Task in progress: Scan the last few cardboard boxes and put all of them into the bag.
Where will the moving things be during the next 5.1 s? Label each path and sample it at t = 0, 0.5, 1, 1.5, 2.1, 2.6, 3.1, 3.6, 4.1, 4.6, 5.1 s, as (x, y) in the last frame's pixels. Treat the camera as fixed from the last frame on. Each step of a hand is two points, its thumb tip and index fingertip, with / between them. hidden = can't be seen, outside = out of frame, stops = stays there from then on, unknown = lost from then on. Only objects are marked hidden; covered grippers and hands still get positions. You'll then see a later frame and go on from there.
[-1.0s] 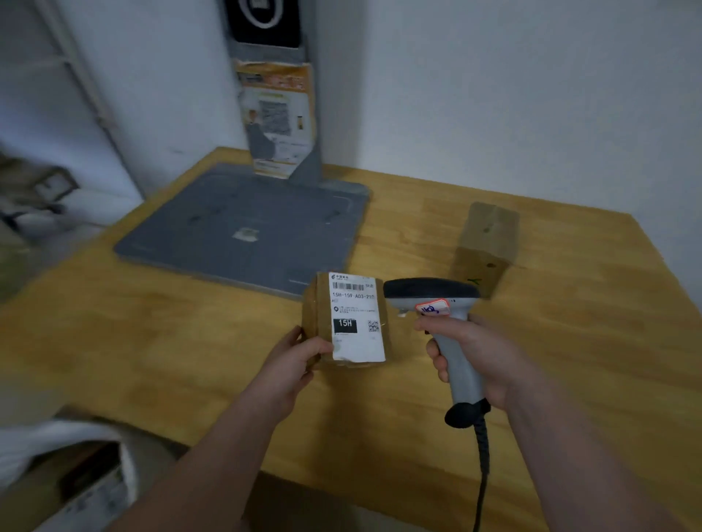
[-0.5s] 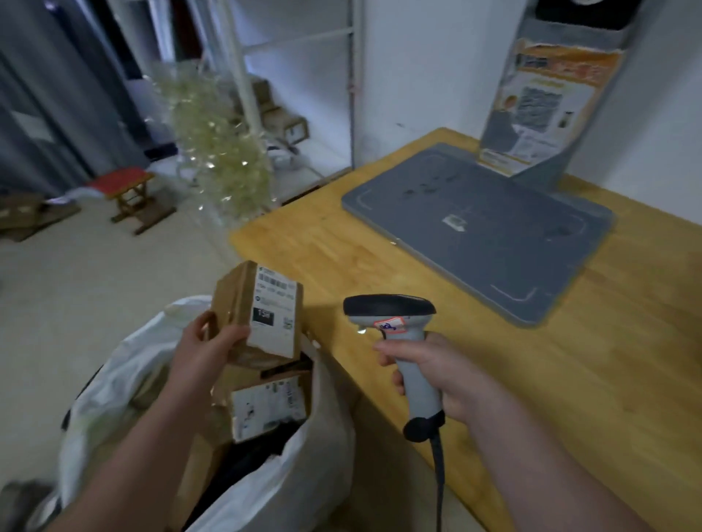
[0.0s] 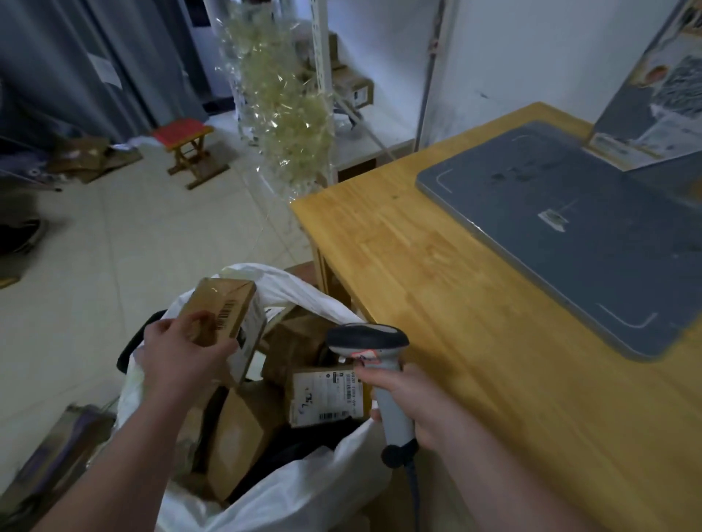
small cardboard box with white label: (223, 326) (240, 335) (234, 319) stops
gray handheld barcode scanner: (383, 378) (369, 361) (466, 345) outside outside outside outside hidden hidden outside outside
left hand: (234, 342)/(214, 317) (252, 380)/(248, 372) (365, 304)/(365, 292) outside outside outside outside outside outside outside outside
right hand: (351, 371)/(356, 366) (340, 353)/(348, 351) (429, 332)/(433, 333) outside outside outside outside outside outside outside outside

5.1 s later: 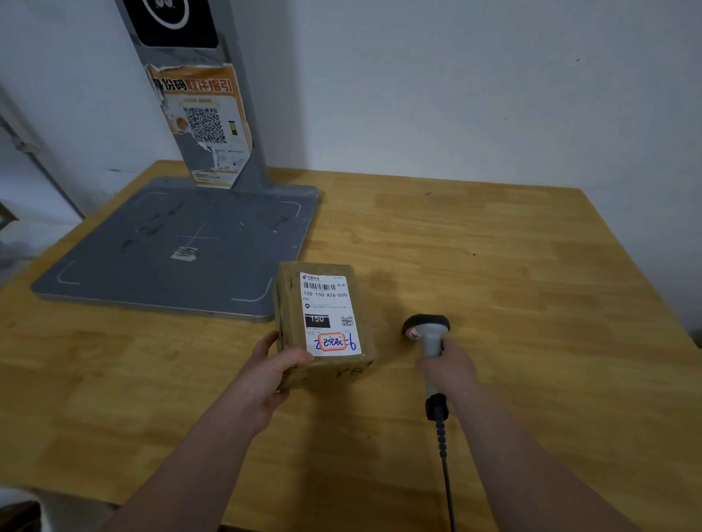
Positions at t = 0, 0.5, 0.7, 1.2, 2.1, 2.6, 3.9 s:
cardboard box with blue and red handwriting on label: (324, 322) (251, 324) (151, 347) outside outside outside outside
large white woven bag: (46, 513) (46, 513) (46, 513) outside outside outside outside
left hand: (312, 358)/(287, 328) (239, 356)/(217, 337) (137, 384)/(113, 368) outside outside outside outside
right hand: (422, 365)/(426, 357) (332, 316)/(341, 299) (235, 354)/(238, 339) outside outside/(86, 516) outside/(86, 503) outside

